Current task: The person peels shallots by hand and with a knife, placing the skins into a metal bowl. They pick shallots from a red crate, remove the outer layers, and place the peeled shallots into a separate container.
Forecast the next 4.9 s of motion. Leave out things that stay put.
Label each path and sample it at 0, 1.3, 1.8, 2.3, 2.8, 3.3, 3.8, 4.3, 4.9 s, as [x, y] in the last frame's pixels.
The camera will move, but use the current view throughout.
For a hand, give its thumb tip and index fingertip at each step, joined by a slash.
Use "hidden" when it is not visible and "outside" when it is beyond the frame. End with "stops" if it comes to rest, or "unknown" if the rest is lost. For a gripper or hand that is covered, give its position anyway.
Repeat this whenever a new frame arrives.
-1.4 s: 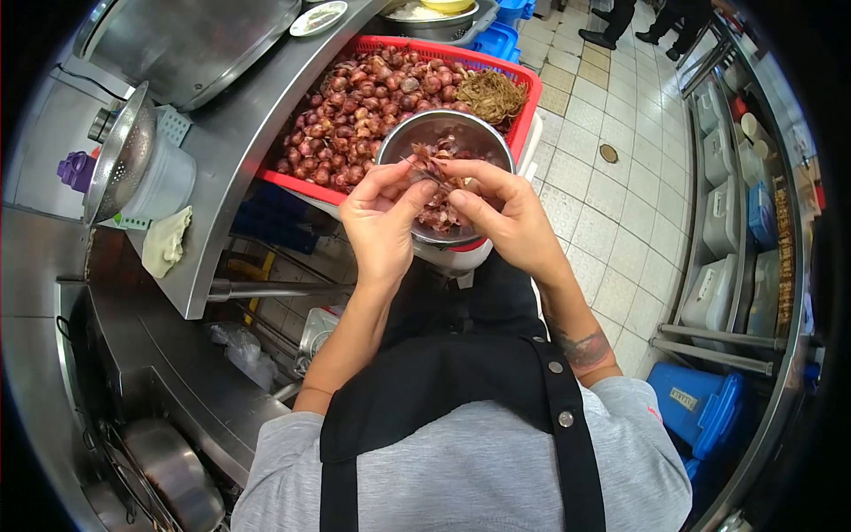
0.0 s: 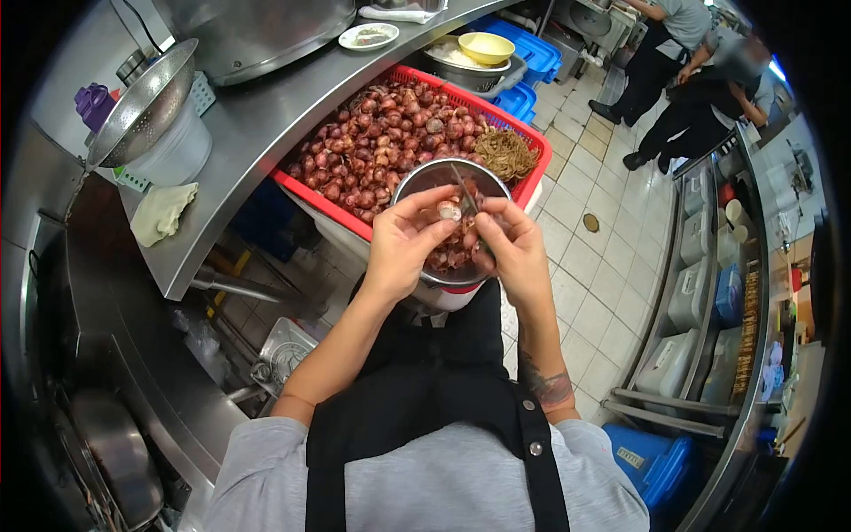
green-handled paring knife: [471, 203] [458, 224] [470, 214] [468, 227] [479, 204] [466, 227] [482, 198] [462, 228] [478, 208]
right hand: [479, 216]/[472, 211] [463, 241]/[458, 209] [485, 231]/[465, 218] [468, 241]/[464, 210] [488, 220]/[479, 198] [470, 238]/[466, 210] [492, 213]/[483, 197] [468, 241]/[461, 209] [487, 224]/[481, 199]

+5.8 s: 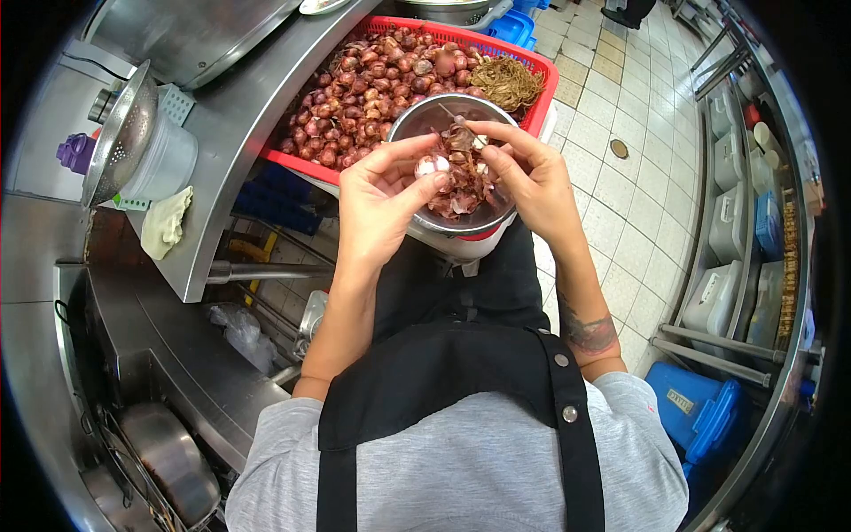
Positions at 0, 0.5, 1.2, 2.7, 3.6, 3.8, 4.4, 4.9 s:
green-handled paring knife: [471, 138] [453, 183] [465, 154] [478, 139] [507, 140] [511, 148] [485, 176] [491, 153]
small red shallot: [431, 168] [425, 174] [426, 153] [426, 158] [434, 153] [438, 156] [440, 160] [454, 173]
left hand: [444, 178]/[434, 141] [438, 186]/[432, 149] [433, 174]/[425, 131] [413, 161]/[428, 133] [429, 162]/[428, 135] [439, 169]/[432, 136] [438, 171]/[441, 140] [450, 186]/[454, 146]
right hand: [486, 161]/[471, 136] [473, 195]/[450, 169] [477, 172]/[459, 141] [501, 161]/[487, 133] [491, 166]/[489, 159] [489, 167]/[495, 161] [470, 183]/[458, 158] [474, 171]/[467, 151]

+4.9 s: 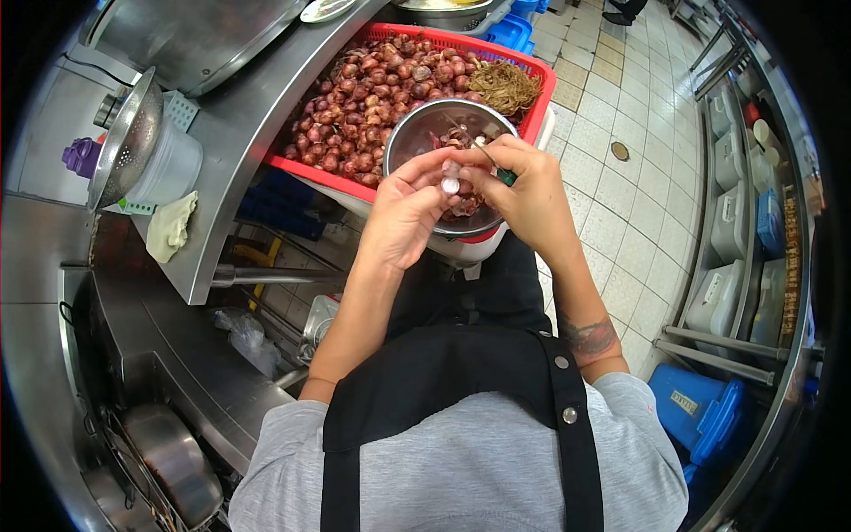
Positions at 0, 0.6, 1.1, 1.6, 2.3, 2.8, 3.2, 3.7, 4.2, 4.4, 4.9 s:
green-handled paring knife: [487, 156] [468, 132] [485, 146] [490, 153] [445, 137] [455, 155] [462, 138] [473, 130] [463, 145] [448, 142] [443, 155]
small red shallot: [451, 176] [431, 156] hidden hidden hidden hidden hidden hidden hidden hidden hidden
small purple-red shallot: hidden hidden hidden hidden [383, 113] [443, 156] [452, 148] [435, 154] [432, 148] [429, 146] [423, 149]
left hand: [447, 188]/[452, 150] [424, 156]/[432, 143] [102, 112]/[98, 92] [233, 58]/[229, 42] [369, 117]/[379, 99] [446, 164]/[439, 145] [448, 159]/[450, 137] [428, 162]/[432, 129] [424, 157]/[422, 134] stops
right hand: [470, 173]/[463, 154] [475, 159]/[475, 136] [489, 173]/[494, 143] [490, 174]/[494, 146] [465, 160]/[452, 135] [465, 173]/[460, 147] [481, 157]/[466, 145] [482, 144]/[489, 124] [478, 158]/[478, 131] [475, 164]/[464, 136] [455, 169]/[446, 144]

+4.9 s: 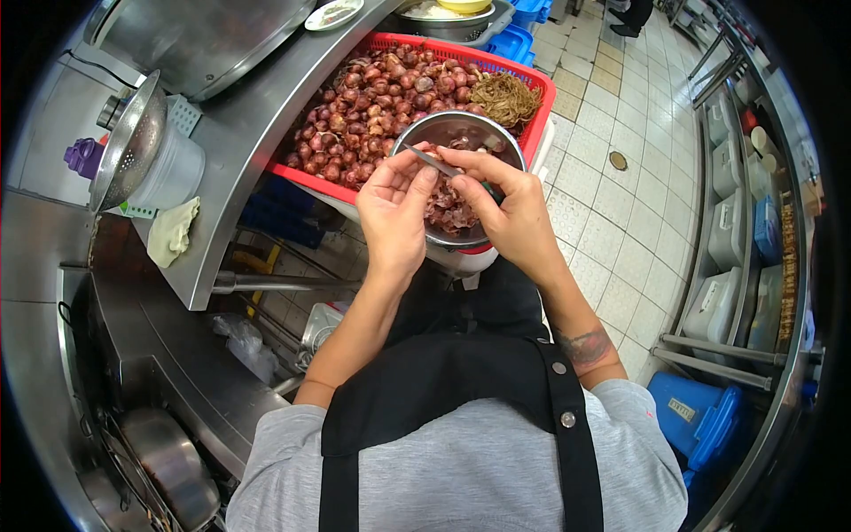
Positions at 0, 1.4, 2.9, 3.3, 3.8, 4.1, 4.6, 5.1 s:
green-handled paring knife: [445, 169] [443, 173] [452, 164] [455, 153] [448, 169] [459, 148] [449, 171] [462, 143]
right hand: [457, 183]/[449, 157] [464, 180]/[452, 152] [463, 171]/[452, 154] [473, 171]/[464, 145] [466, 181]/[454, 155] [477, 162]/[463, 146] [465, 181]/[454, 156] [478, 164]/[469, 144]

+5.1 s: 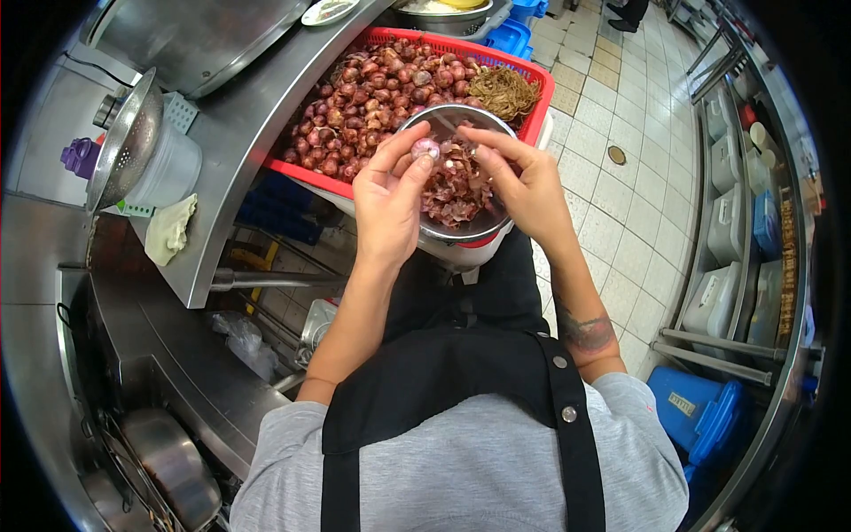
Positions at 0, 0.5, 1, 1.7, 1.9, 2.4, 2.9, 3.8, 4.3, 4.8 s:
green-handled paring knife: [461, 136] [447, 155] [445, 163] [460, 148] [451, 167] [482, 133] [453, 155] [484, 144] [490, 139] [492, 136]
small purple-red shallot: [425, 152] [436, 163] [433, 164] [434, 157] [431, 161] [440, 161] [431, 158] [133, 126] hidden hidden
left hand: [430, 160]/[424, 130] [446, 167]/[438, 135] [446, 171]/[439, 142] [435, 165]/[424, 134] [438, 169]/[432, 142] [439, 169]/[428, 132] [422, 163]/[423, 136] [137, 125]/[121, 121] [216, 104]/[207, 90] [334, 143]/[335, 136]
right hand: [478, 156]/[468, 137] [466, 170]/[454, 143] [465, 177]/[454, 157] [478, 164]/[471, 139] [465, 180]/[452, 149] [489, 149]/[479, 131] [471, 166]/[456, 140] [480, 165]/[485, 159] [491, 158]/[481, 143] [484, 153]/[479, 133]

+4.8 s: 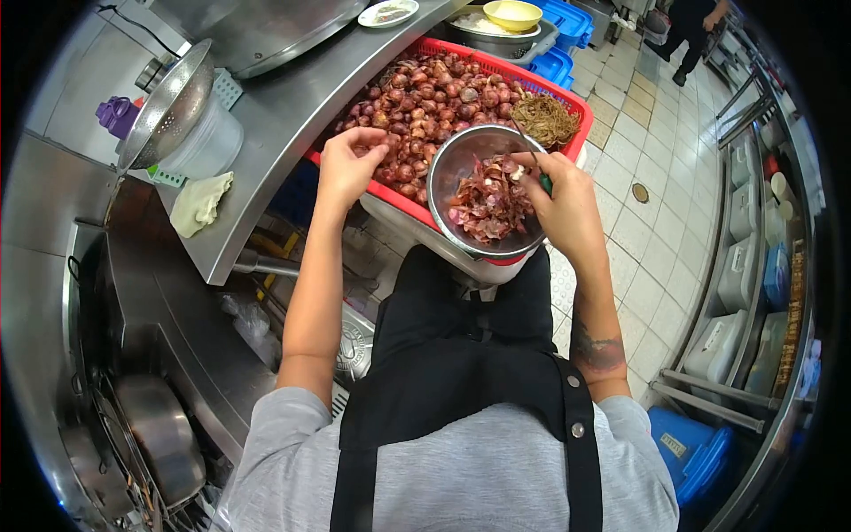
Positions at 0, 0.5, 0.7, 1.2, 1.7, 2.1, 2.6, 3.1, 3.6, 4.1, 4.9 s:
green-handled paring knife: [536, 162] [503, 176] [497, 183] [490, 185] [489, 179] [508, 173] [524, 158] [499, 173] [499, 200] [506, 176] [495, 184]
small reddish-brown shallot: [391, 141] [478, 164] [478, 169] [479, 186] [485, 192] [495, 184] [493, 185] [476, 175] [469, 188] [482, 187] [478, 171]
left hand: [381, 145]/[382, 139] [478, 175]/[467, 145] [483, 183]/[470, 151] [489, 193]/[480, 170] [493, 205]/[489, 176] [501, 195]/[499, 162] [486, 195]/[493, 164] [486, 191]/[473, 154] [487, 201]/[457, 176] [480, 196]/[471, 169] [472, 183]/[472, 161]
right hand: [527, 177]/[524, 158] [514, 185]/[504, 169] [510, 199]/[502, 162] [505, 202]/[502, 180] [504, 192]/[505, 186] [523, 179]/[518, 186] [530, 163]/[528, 165] [519, 191]/[512, 169] [507, 211]/[495, 182] [523, 192]/[504, 178] [502, 197]/[497, 169]

